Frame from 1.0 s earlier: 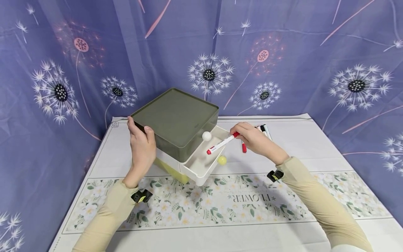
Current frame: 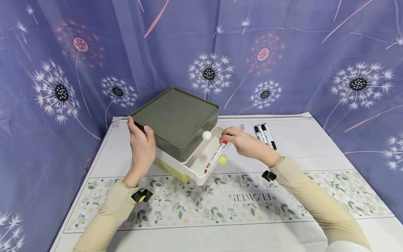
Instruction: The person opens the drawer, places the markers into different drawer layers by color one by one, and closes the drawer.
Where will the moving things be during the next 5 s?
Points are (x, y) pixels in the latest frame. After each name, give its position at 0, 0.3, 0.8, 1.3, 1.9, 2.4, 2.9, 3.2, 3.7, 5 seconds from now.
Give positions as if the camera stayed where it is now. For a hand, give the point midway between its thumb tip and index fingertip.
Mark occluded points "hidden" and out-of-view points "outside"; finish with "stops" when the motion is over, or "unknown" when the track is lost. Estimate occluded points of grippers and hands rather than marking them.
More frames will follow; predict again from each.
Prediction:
red-capped white marker: (215, 157) (212, 161) stops
red-capped white marker: (242, 128) (242, 128) (242, 128) (242, 128) (242, 128) (242, 128) (242, 128) (242, 128) (242, 128) (244, 136)
right hand: (229, 141) (225, 150) (221, 152) (221, 152) (222, 150) (226, 145) (232, 135) (238, 132) (243, 131) (248, 144)

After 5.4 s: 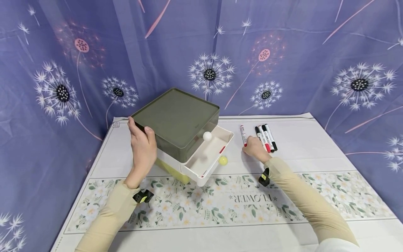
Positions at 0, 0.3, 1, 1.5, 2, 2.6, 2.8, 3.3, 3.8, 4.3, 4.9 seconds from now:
red-capped white marker: (244, 137) (244, 137) (247, 135) (247, 131) (246, 129) (244, 127) (244, 126) (243, 125) (242, 127) (241, 130) (237, 134)
right hand: (249, 148) (250, 148) (252, 146) (252, 141) (253, 139) (252, 138) (253, 138) (252, 137) (251, 136) (251, 134) (247, 134)

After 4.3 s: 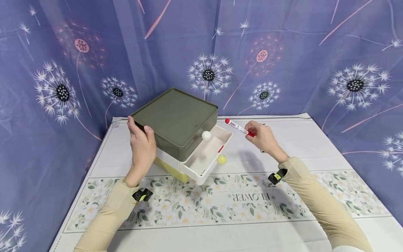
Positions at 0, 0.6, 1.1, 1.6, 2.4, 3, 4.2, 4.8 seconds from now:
red-capped white marker: (239, 128) (235, 132) (225, 135) (217, 147) (211, 159) (210, 162) (206, 159) (210, 160)
right hand: (249, 133) (245, 133) (239, 132) (233, 136) (226, 145) (223, 153) (226, 149) (233, 138)

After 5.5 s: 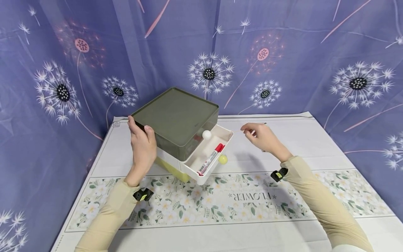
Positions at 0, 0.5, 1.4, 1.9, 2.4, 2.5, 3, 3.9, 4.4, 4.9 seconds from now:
red-capped white marker: (264, 138) (264, 138) (264, 138) (263, 137) (261, 136) (260, 136) (261, 135) (258, 131) (255, 130) (252, 128)
black-capped white marker: (258, 135) (258, 135) (258, 135) (258, 135) (256, 139) (255, 139) (258, 148) stops
right hand: (246, 130) (255, 131) (270, 139) (268, 144) (266, 147) (266, 147) (265, 147) (262, 145) (260, 143) (258, 141)

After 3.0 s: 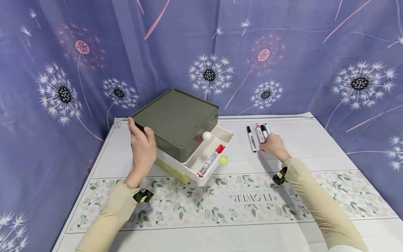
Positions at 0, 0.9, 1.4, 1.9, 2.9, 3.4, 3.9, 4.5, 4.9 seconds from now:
red-capped white marker: (261, 135) (257, 131) (255, 130) (251, 128) (244, 127) (241, 129) (238, 131) (235, 135) (231, 137)
right hand: (266, 148) (263, 145) (261, 143) (258, 142) (252, 138) (251, 138) (249, 139) (246, 139) (243, 138)

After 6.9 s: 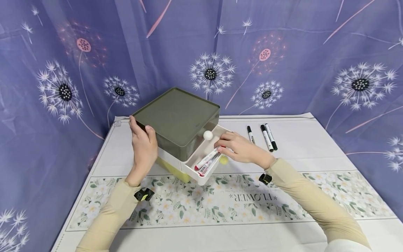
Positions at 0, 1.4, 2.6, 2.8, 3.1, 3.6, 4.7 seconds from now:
red-capped white marker: (207, 158) (204, 154) (206, 147) (204, 152) stops
right hand: (218, 150) (217, 147) (226, 145) (228, 147) (226, 153) (225, 159) (224, 162)

